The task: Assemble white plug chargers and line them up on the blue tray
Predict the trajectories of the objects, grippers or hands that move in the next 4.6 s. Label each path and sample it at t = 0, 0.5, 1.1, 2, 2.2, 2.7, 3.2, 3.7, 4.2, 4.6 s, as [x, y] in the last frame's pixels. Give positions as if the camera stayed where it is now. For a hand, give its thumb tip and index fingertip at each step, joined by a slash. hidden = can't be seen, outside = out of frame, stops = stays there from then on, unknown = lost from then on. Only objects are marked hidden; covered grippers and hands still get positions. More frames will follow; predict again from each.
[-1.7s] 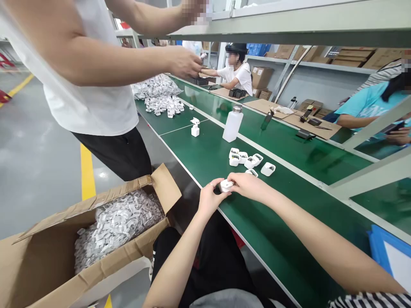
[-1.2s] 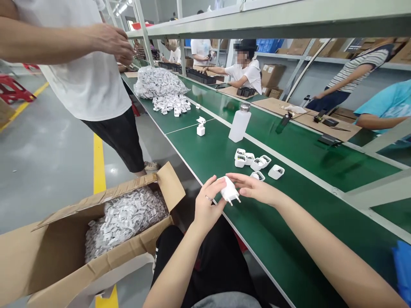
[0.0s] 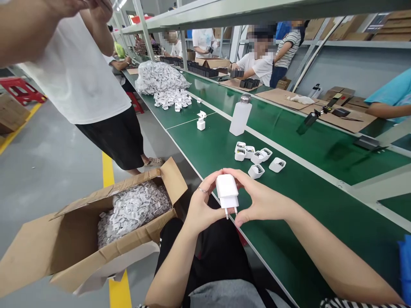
white plug charger: [227, 191] [227, 198] [225, 197] [230, 196] [231, 199] [233, 188] stops
left hand: [234, 209]/[222, 171] [237, 223]/[221, 180] [235, 216]/[220, 180] [242, 205]/[234, 186] [244, 208]/[235, 189] [240, 196]/[232, 181] [241, 197]/[232, 182] [239, 194]/[234, 180] [234, 191]/[230, 180] [231, 191]/[230, 183]
right hand: [233, 224]/[220, 170] [228, 221]/[219, 182] [226, 216]/[218, 184] [226, 179]/[228, 194] [228, 179]/[229, 197] [238, 186]/[236, 185] [239, 182]/[241, 188] [239, 189]/[232, 182] [237, 186]/[230, 187] [236, 194]/[227, 179]

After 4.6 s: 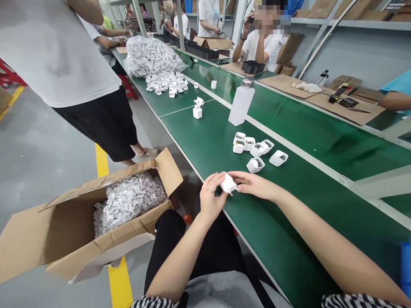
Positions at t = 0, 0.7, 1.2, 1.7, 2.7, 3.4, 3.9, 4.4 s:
white plug charger: [229, 184] [229, 188] [228, 188] [226, 193] [228, 175] [228, 177] [232, 181] [229, 182]
left hand: [227, 186]/[226, 178] [236, 210]/[223, 171] [239, 218]/[228, 170] [236, 218]/[227, 178] [233, 160]/[233, 167] [234, 182]/[233, 173] [239, 186]/[235, 177] [233, 188]/[231, 174]
right hand: [233, 190]/[224, 173] [228, 194]/[223, 175] [227, 194]/[223, 175] [236, 182]/[222, 177] [315, 152]/[303, 152] [304, 156]/[299, 155] stops

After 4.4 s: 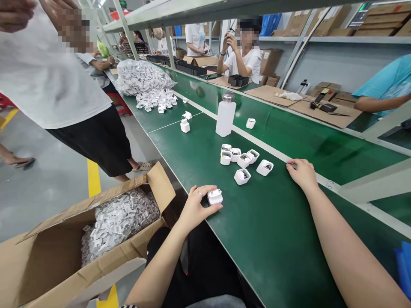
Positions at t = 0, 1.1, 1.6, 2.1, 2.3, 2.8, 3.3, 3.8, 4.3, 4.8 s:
white plug charger: [215, 198] [216, 194] [214, 196] [213, 198] [212, 201] [212, 200] [209, 199] [212, 201] [212, 204] [211, 206]
white open charger shell: [250, 123] [269, 132] [281, 145] [270, 173] [267, 174] stops
left hand: [219, 204]/[217, 188] [219, 201]/[223, 191] [222, 203]/[222, 191] [222, 202]/[222, 190] [221, 203]/[218, 183] [217, 205]/[214, 188] [218, 204]/[216, 190] [218, 207]/[215, 191] [215, 206]/[215, 194] [206, 206]/[214, 195]
right hand: [288, 164]/[284, 163] [270, 137]/[273, 130] [274, 142]/[281, 143] [263, 174]/[263, 163] [264, 174]/[265, 160] [215, 196]/[214, 194] [215, 196]/[216, 197] [225, 195]/[218, 191] [215, 211]/[211, 194] [214, 210]/[221, 204]

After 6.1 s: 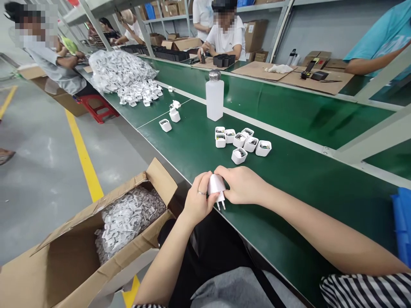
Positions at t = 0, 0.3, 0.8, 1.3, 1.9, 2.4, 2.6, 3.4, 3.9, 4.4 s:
white plug charger: [217, 187] [217, 189] [274, 189] [337, 189] outside outside outside outside hidden hidden
bunch of white charger shells: [237, 142] [237, 142] [237, 142] [237, 142] [237, 142] [237, 142] [237, 142] [237, 142] [233, 150] [238, 152]
left hand: [217, 192]/[213, 171] [220, 189]/[219, 173] [208, 193]/[200, 169] [178, 175]/[180, 168] [203, 159]/[201, 157] [203, 159]/[202, 159] [204, 160]/[203, 159] [237, 161]/[233, 130] [239, 174]/[239, 140] [219, 141]/[230, 134]

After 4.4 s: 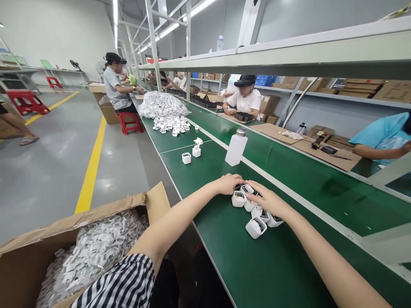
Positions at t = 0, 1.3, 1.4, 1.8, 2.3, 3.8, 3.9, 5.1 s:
white plug charger: [196, 151] [198, 152] [201, 147] [226, 200] [235, 251] [223, 260] [224, 261] outside
left hand: [234, 189]/[246, 184] [200, 151]/[198, 150] [203, 150]/[201, 147] [231, 209]/[227, 193] [248, 269]/[241, 238] [232, 265]/[230, 247] [234, 265]/[231, 248] [254, 256]/[251, 240]
right hand: [248, 194]/[244, 181] [244, 196]/[240, 186] [244, 196]/[240, 186] [253, 200]/[243, 188] [251, 253]/[242, 251] [245, 263]/[229, 253] [248, 263]/[230, 253] outside

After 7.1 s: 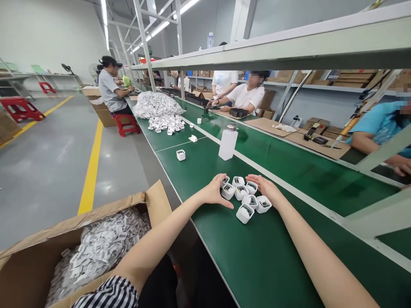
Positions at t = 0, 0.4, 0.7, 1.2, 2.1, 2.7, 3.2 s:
white open charger shell: [181, 155] [181, 155] [181, 155] [186, 157] [246, 199] hidden hidden
bunch of white charger shells: [245, 196] [254, 202] [267, 213] [268, 212] [268, 212] hidden hidden
left hand: [232, 208]/[226, 175] [253, 227]/[243, 180] [267, 231]/[251, 186] [190, 155]/[189, 151] [251, 210]/[254, 187] [167, 148]/[162, 143] [151, 132]/[148, 138]
right hand: [254, 172]/[248, 176] [255, 178]/[249, 178] [262, 180]/[258, 186] [273, 172]/[269, 177] [270, 179]/[266, 180] unknown

